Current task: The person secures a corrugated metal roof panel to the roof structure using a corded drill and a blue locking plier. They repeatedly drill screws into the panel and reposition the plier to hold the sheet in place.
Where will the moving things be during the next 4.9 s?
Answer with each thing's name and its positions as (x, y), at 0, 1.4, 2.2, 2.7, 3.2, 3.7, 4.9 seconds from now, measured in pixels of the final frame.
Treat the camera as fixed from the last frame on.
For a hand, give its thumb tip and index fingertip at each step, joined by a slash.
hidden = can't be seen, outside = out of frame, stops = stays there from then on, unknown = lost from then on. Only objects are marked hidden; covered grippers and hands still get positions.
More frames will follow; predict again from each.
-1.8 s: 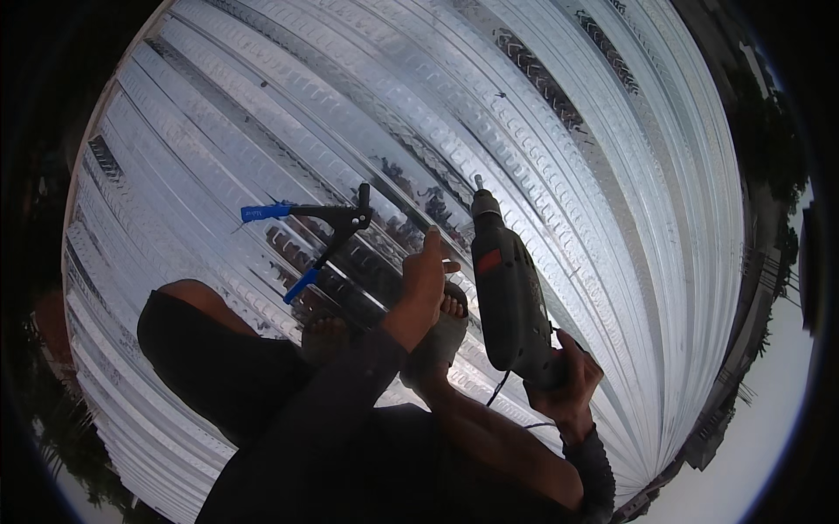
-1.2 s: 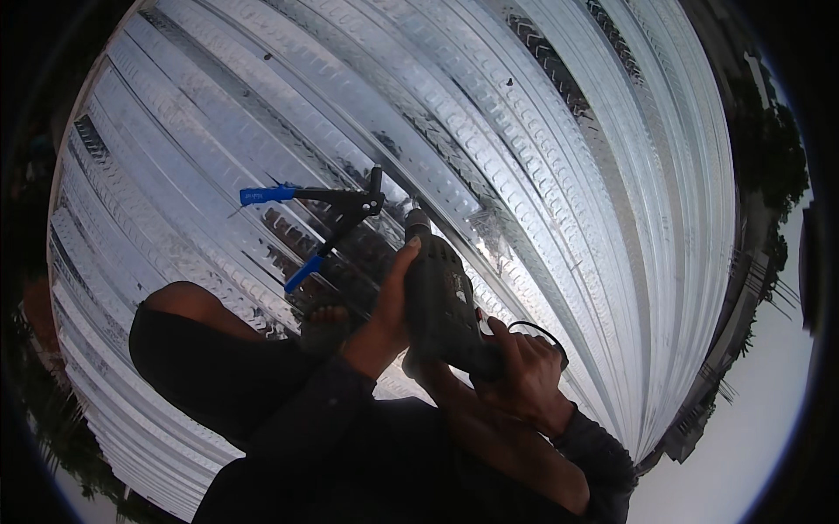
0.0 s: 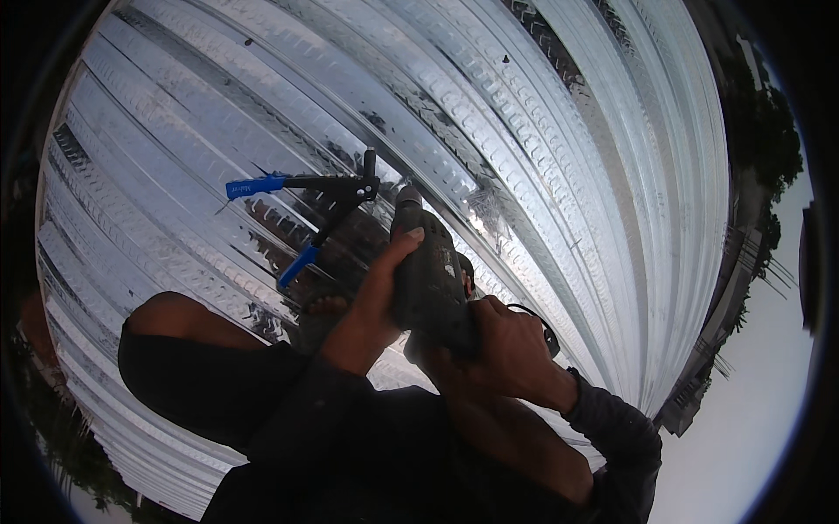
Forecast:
black corded drill: (430, 278) (444, 301) (574, 192) (565, 190) stops
left hand: (409, 229)/(444, 245) (439, 246)/(461, 260) (468, 187)/(476, 190) (408, 196)/(395, 183) (394, 188)/(389, 186) (395, 187)/(389, 191) (408, 188)/(405, 156)
right hand: (457, 351)/(475, 317) (489, 360)/(496, 324) (555, 249)/(578, 221) (555, 242)/(571, 216) (552, 244)/(567, 219) (552, 246)/(567, 220) (547, 237)/(560, 219)

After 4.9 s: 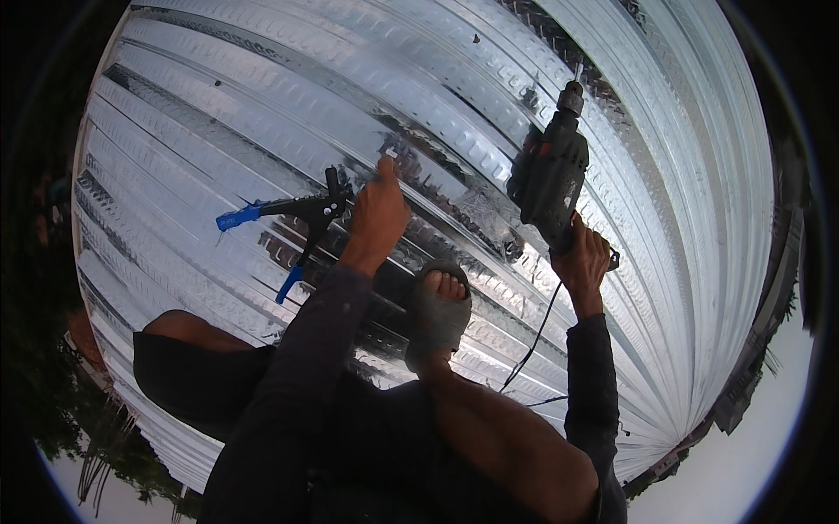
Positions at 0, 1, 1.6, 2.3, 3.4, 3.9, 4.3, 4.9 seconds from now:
black corded drill: (554, 177) (557, 173) (537, 165) stops
blue-handled rivet pliers: (317, 211) (317, 211) (317, 211) (402, 98) (430, 222) stops
left hand: (395, 197)/(388, 164) (307, 41)/(315, 31) (319, 178)/(324, 164) (355, 173)/(357, 159) (400, 188)/(414, 190) stops
right hand: (559, 235)/(572, 213) (564, 249)/(581, 209) (365, 267)/(377, 273) (411, 176)/(417, 158) (454, 271)/(460, 244) (450, 267)/(449, 235) stops

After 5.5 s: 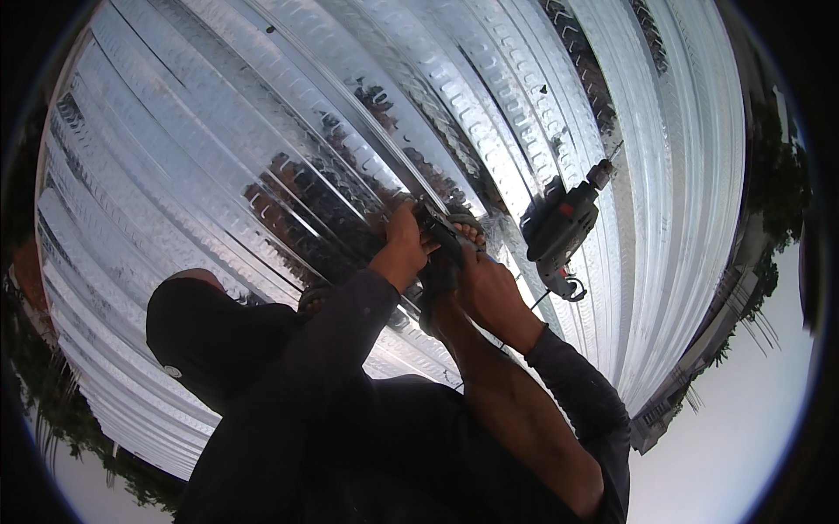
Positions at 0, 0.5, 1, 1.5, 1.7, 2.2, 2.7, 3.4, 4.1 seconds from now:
blue-handled rivet pliers: (439, 229) (439, 227) (457, 241) (443, 227) (442, 229) (459, 245) (447, 237) stops
left hand: (407, 203)/(432, 209) (455, 218)/(465, 228) (447, 208)/(457, 226) (463, 216)/(462, 222) (463, 212)/(464, 218) (456, 209)/(460, 225) (461, 210)/(458, 218) (460, 217)/(462, 224) (472, 216)/(463, 215)
right hand: (459, 275)/(468, 260) (457, 270)/(462, 248) (465, 290)/(479, 240) (469, 267)/(480, 240) (474, 279)/(484, 250) (465, 277)/(480, 238) (464, 272)/(477, 237) (467, 288)/(471, 258) (481, 283)/(481, 241)

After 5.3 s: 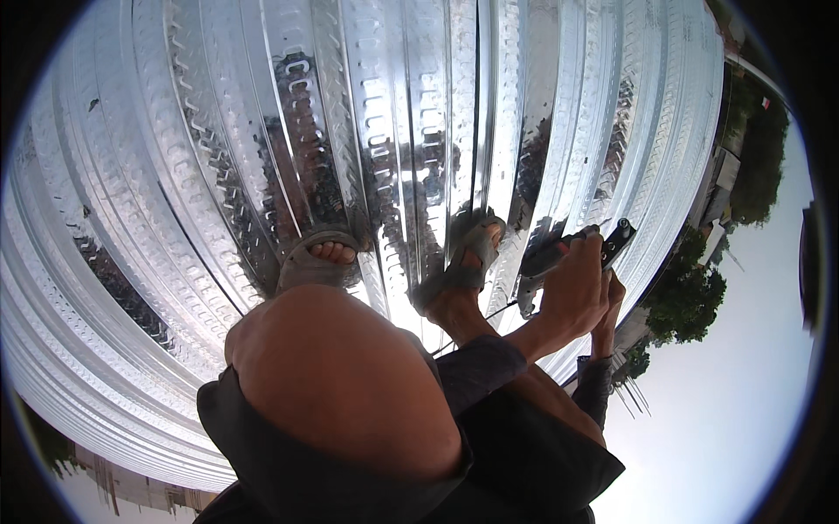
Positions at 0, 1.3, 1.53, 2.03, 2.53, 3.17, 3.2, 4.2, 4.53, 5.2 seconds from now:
blue-handled rivet pliers: (612, 244) (631, 288) (626, 257) (665, 262) (655, 239) (645, 215) (646, 211) (656, 214) (652, 221) (475, 91)
left hand: (607, 273)/(597, 244) (644, 347)/(650, 319) (641, 345)/(647, 319) (663, 329)/(674, 294) (637, 285)/(657, 259) (635, 268)/(646, 234) (635, 269)/(647, 233) (662, 286)/(664, 236) (626, 258)/(639, 238) (456, 121)/(462, 111)
right hand: (591, 275)/(593, 269) (614, 299)/(619, 290) (606, 299)/(611, 292) (491, 216)/(490, 204) (473, 182)/(472, 176) (472, 177)/(474, 175) (473, 179)/(476, 177) (505, 190)/(486, 167) (560, 211)/(557, 190) (509, 291)/(535, 280)

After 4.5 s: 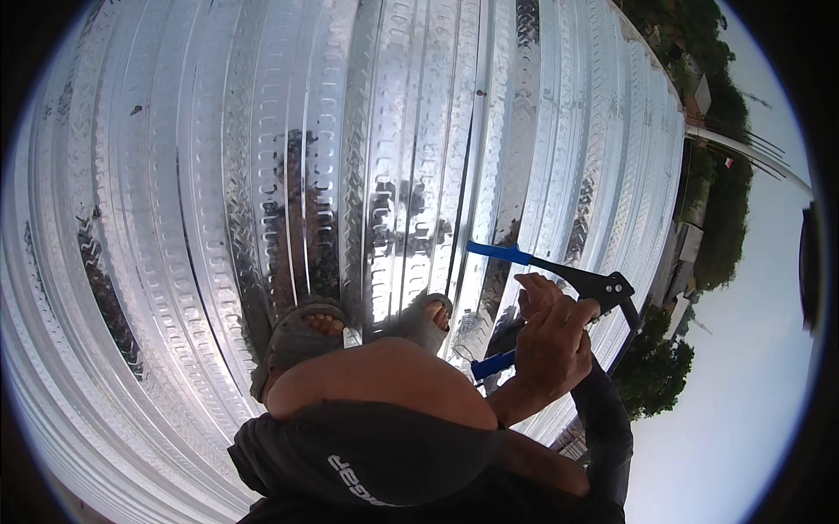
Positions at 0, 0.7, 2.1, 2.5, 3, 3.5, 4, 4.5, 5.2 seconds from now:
black corded drill: (506, 341) (491, 337) (484, 336) (476, 334) (478, 328) (477, 327) (479, 333) (494, 336) (490, 401)
blue-handled rivet pliers: (596, 288) (462, 194) (460, 152) stops
left hand: (579, 323)/(587, 305) (441, 217)/(447, 209) (503, 272)/(506, 265) (531, 288)/(523, 283) (553, 286)/(547, 287) (597, 259)/(596, 261) (461, 225)/(464, 228) (431, 277)/(432, 282) (456, 288)/(461, 285)
right hand: (522, 297)/(519, 279) (473, 372)/(497, 362) (469, 366)/(494, 357) (465, 366)/(491, 358) (468, 360)/(492, 355) (460, 356)/(490, 353) (467, 364)/(489, 354) (487, 367)/(505, 362) (515, 455)/(522, 439)

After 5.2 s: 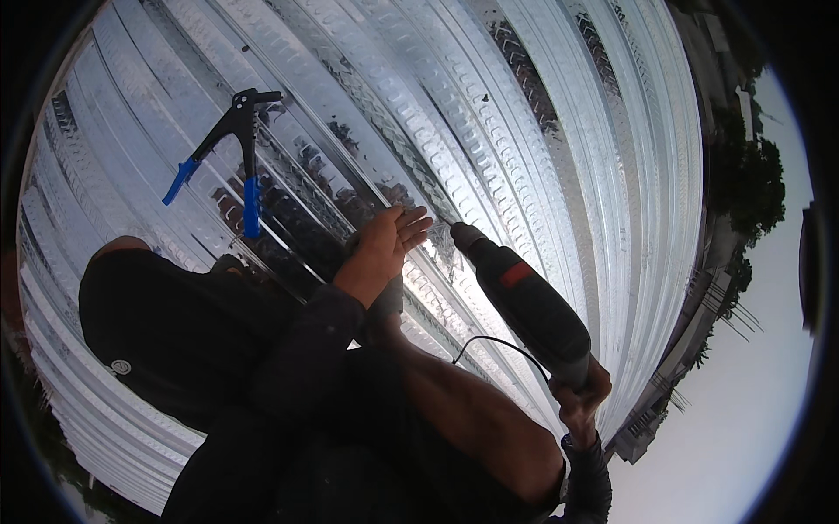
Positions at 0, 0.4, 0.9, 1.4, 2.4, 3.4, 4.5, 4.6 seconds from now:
black corded drill: (530, 308) (502, 294) (492, 305) (458, 305) (437, 287) (429, 288) stops
left hand: (397, 205)/(408, 197) (396, 208)/(405, 204) (409, 226)/(420, 225) (390, 224)/(419, 226) (424, 251)/(439, 260) (414, 259)/(433, 259) stops
right hand: (558, 383)/(567, 356) (539, 374)/(545, 345) (535, 372)/(536, 331) (506, 365)/(503, 313) (493, 340)/(486, 278) (494, 350)/(481, 289) (484, 350)/(483, 306) (484, 350)/(481, 302)

